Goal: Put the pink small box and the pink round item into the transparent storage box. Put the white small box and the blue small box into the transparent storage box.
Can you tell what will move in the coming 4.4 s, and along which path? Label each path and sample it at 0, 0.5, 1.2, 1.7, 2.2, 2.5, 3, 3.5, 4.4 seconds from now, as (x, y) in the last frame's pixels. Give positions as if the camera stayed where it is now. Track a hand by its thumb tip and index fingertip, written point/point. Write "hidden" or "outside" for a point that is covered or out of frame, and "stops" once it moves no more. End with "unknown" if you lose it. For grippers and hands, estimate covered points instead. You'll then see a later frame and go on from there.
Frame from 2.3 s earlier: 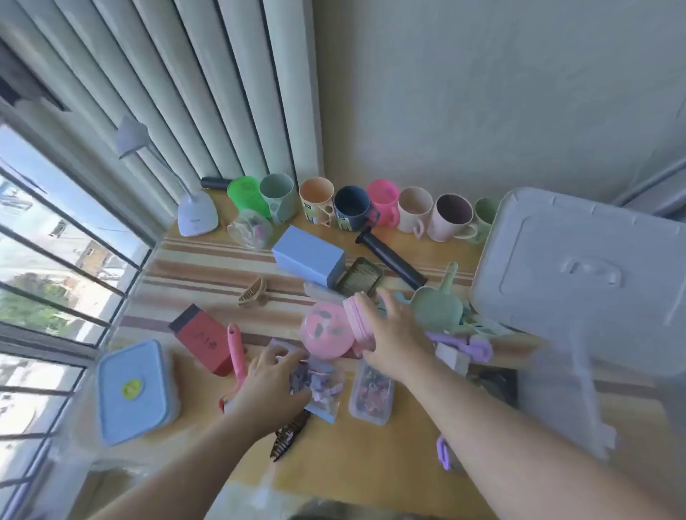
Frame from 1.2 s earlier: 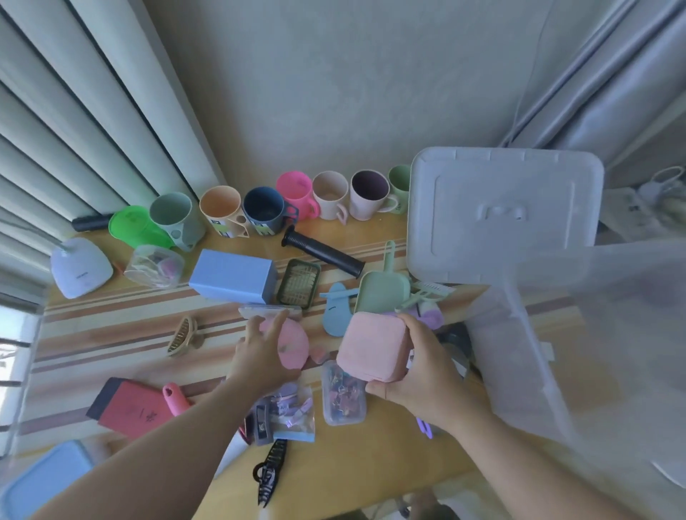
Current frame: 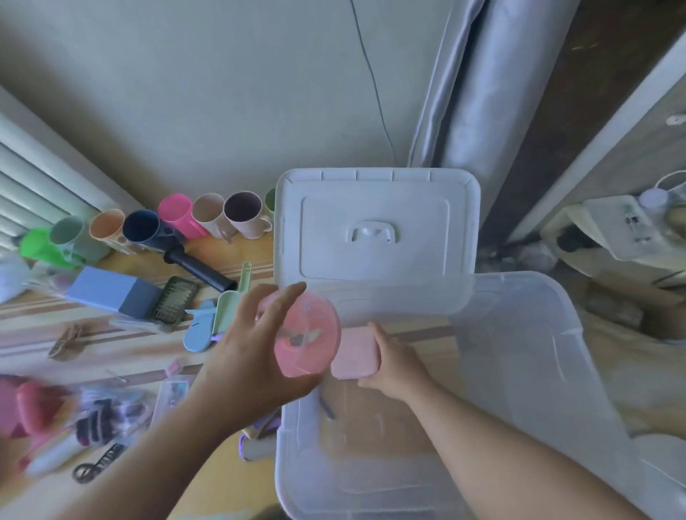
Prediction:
pink square box: (354, 353) (339, 353) stops
pink round mini fan: (304, 335) (386, 363) (410, 386) (400, 354) stops
small white lattice box: (241, 364) (241, 364) (241, 364) (241, 364) (246, 357) (213, 365) (166, 409) (155, 388) (377, 385)
small blue and brown carton: hidden (256, 404) (256, 404) (256, 404) (256, 404) (243, 407) (269, 408) (198, 395) (457, 338)
left hand: (320, 386)/(301, 287) (389, 412)/(395, 314) (395, 414)/(413, 373) (238, 409)/(242, 389) (257, 364)/(235, 352) (203, 378)/(205, 354) (145, 465)/(140, 431) (148, 418)/(134, 388) (376, 425)/(377, 366)
right hand: (355, 389)/(370, 319) (420, 388)/(412, 323) (417, 426)/(416, 358) (389, 395)/(411, 318) (294, 396)/(307, 335) (217, 397)/(212, 379) (258, 426)/(246, 393) (159, 432)/(154, 365) (469, 353)/(453, 318)

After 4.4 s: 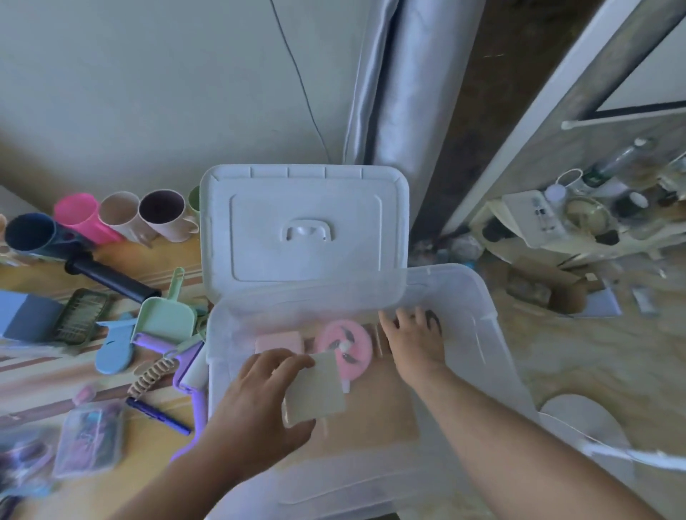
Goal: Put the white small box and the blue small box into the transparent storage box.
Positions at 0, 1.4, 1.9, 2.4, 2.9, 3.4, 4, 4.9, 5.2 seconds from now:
small white lattice box: (314, 388) (411, 378) (402, 374) stops
clear box of colored clips: (89, 439) (89, 439) (89, 439) (89, 439) (89, 439) (78, 452) (21, 415) (263, 436) (256, 441)
small black stapler-like tool: outside outside outside outside outside outside outside (243, 393) (249, 394)
left hand: (311, 430)/(310, 369) (299, 442)/(302, 423) (276, 416)/(268, 400) (196, 412)/(202, 386) outside outside outside (241, 415)/(250, 368) (238, 411)/(243, 361)
right hand: (404, 344)/(388, 312) (435, 398)/(417, 352) (426, 380)/(414, 353) (314, 378)/(305, 363) (57, 440)/(29, 415) (102, 427)/(68, 426) (13, 452)/(22, 392) (254, 462)/(281, 419) (270, 474)/(280, 436)

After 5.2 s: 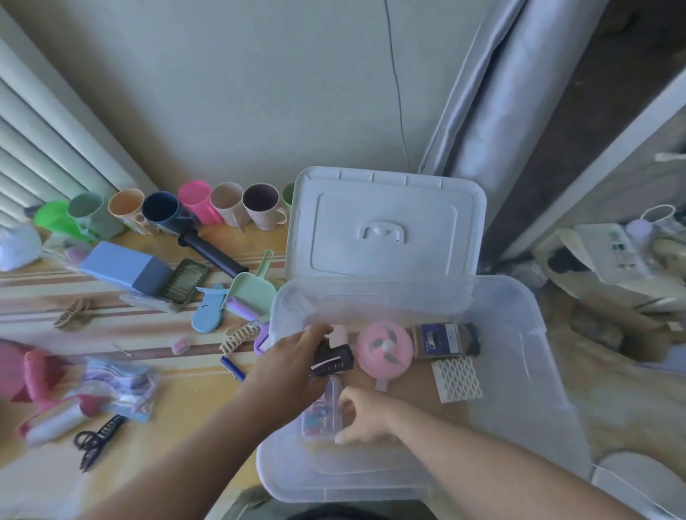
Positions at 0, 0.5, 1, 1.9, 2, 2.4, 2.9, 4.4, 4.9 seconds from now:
small black stapler-like tool: (332, 360) (376, 410) (379, 421) (361, 426) stops
cream wavy hair claw: (239, 338) (239, 338) (239, 338) (239, 338) (239, 338) (228, 345) (200, 347) (360, 401) (359, 397)
light blue rectangular box: (125, 268) (125, 268) (125, 268) (125, 268) (125, 268) (125, 268) (135, 270) (340, 348) (452, 412)
left hand: (322, 373)/(330, 331) (356, 422)/(386, 373) (326, 367)/(335, 335) (189, 366)/(196, 346) (166, 370)/(173, 349) (119, 368)/(131, 347) (102, 279)/(119, 228) (330, 390)/(332, 311) (432, 437)/(443, 367)
right hand: (334, 440)/(342, 411) (371, 422)/(373, 392) (390, 423)/(381, 415) (213, 336)/(219, 316) (201, 325)/(201, 306) (242, 337)/(232, 330) (193, 360)/(201, 342) (370, 413)/(367, 388) (479, 449)/(450, 360)

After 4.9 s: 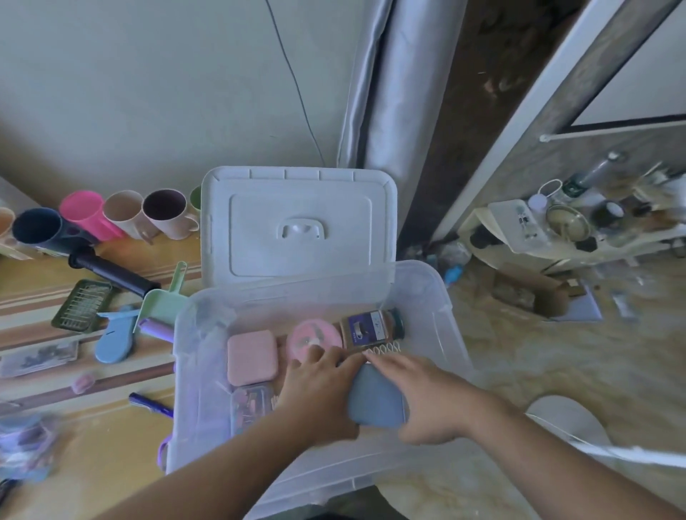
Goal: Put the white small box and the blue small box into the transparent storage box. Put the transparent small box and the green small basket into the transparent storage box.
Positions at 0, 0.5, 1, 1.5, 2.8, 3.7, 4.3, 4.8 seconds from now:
light blue rectangular box: (376, 398) (375, 409) (369, 416) (383, 412) stops
clear zip bag of purple items: (24, 446) (24, 446) (24, 446) (24, 446) (64, 403) (99, 411) (182, 373) (291, 426)
flat transparent case: (39, 358) (39, 358) (39, 358) (39, 358) (39, 358) (69, 350) (82, 377) (182, 332)
left hand: (355, 427)/(363, 357) (358, 432)/(363, 373) (339, 426)/(354, 386) (182, 422)/(178, 367) (16, 427)/(26, 411) (56, 379)/(56, 355) (72, 400)/(59, 392) (185, 365)/(170, 344)
right hand: (398, 430)/(368, 349) (395, 433)/(384, 374) (384, 420)/(363, 379) (233, 351)/(213, 312) (55, 441)/(45, 373) (97, 437)/(113, 406) (167, 409)/(190, 369) (306, 446)/(308, 401)

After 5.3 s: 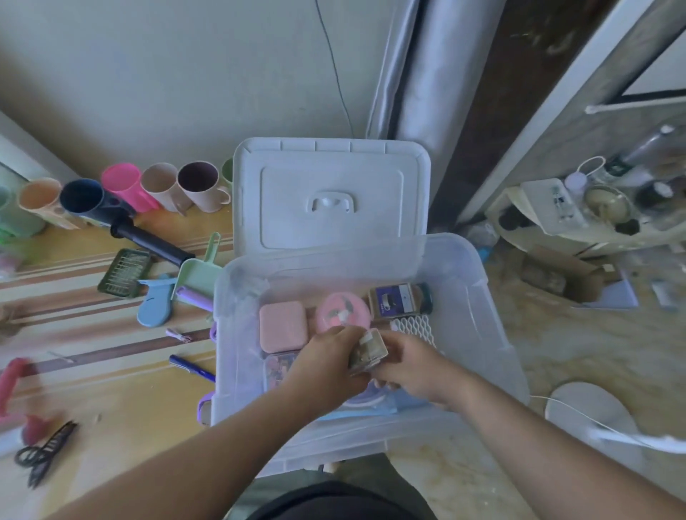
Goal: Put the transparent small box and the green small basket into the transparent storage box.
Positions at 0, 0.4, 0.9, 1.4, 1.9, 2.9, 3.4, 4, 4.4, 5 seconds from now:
flat transparent case: (368, 351) (348, 345) (377, 357) (418, 373) hidden hidden hidden (424, 376) stops
small dark green basket: (125, 272) (125, 272) (125, 272) (125, 272) (125, 272) (132, 261) (74, 338) (46, 317) (176, 300) (276, 315)
flat blue oval gadget: (156, 303) (156, 303) (156, 303) (156, 303) (156, 303) (152, 307) (147, 340) (127, 301) (287, 343) (286, 331)
blue long-handled brush: (158, 282) (158, 282) (158, 282) (158, 282) (158, 282) (158, 282) (115, 326) (133, 338) stops
black hand pump: (152, 242) (152, 242) (152, 242) (152, 242) (152, 242) (152, 242) (114, 262) (34, 316) stops
light green mini dustpan: (199, 276) (199, 276) (199, 276) (199, 276) (199, 276) (199, 276) (191, 293) (180, 291) stops
left hand: (363, 376)/(366, 348) (336, 371)/(343, 327) (373, 377)/(383, 322) (324, 382)/(339, 354) (249, 332)/(248, 308) (147, 287)/(152, 283) (80, 378)/(78, 370) (57, 352)/(47, 281) (179, 331)/(188, 269) (272, 345)/(285, 289)
right hand: (363, 376)/(356, 356) (387, 337)/(389, 335) (385, 376)/(373, 340) (443, 385)/(436, 371) (319, 342)/(312, 315) (140, 327)/(145, 294) (161, 369)/(148, 343) (139, 323)/(131, 286) (305, 360)/(292, 332) (328, 327)/(315, 293)

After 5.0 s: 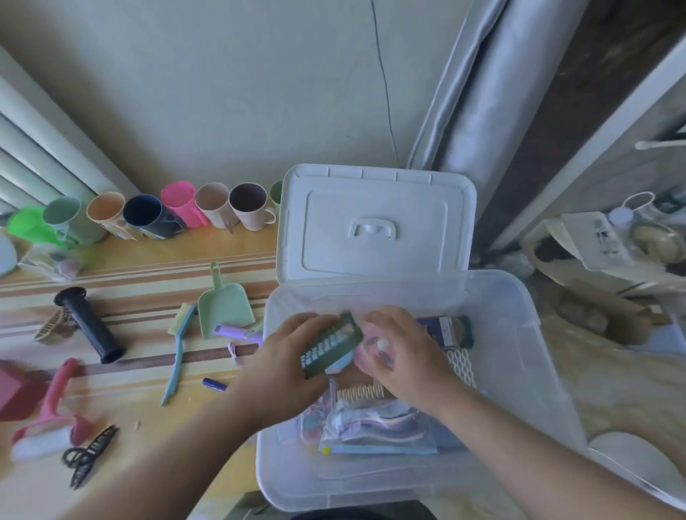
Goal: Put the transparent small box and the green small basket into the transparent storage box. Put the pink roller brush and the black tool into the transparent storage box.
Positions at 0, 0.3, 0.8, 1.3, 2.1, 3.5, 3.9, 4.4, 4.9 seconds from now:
small dark green basket: (331, 345) (399, 389) (435, 370) hidden hidden (457, 364) stops
blue long-handled brush: (178, 350) (178, 350) (178, 350) (178, 350) (165, 347) (209, 281) (366, 370) (356, 384) (336, 379)
pink lint roller: (49, 418) (49, 418) (49, 418) (49, 418) (46, 414) (143, 324) (298, 324) (321, 353) (374, 423)
left hand: (323, 375)/(338, 318) (387, 408)/(399, 352) (300, 384)/(311, 360) (280, 404)/(284, 364) (54, 477)/(59, 410) (166, 364)/(154, 315) (313, 373)/(313, 316) (339, 400)/(340, 342) (351, 453)/(372, 390)
right hand: (373, 357)/(362, 322) (425, 397)/(403, 378) (463, 359)/(449, 336) (395, 367)/(384, 334) (137, 406)/(146, 373) (224, 314)/(217, 322) (394, 371)/(392, 364) (377, 374)/(372, 374) (392, 408)/(374, 381)

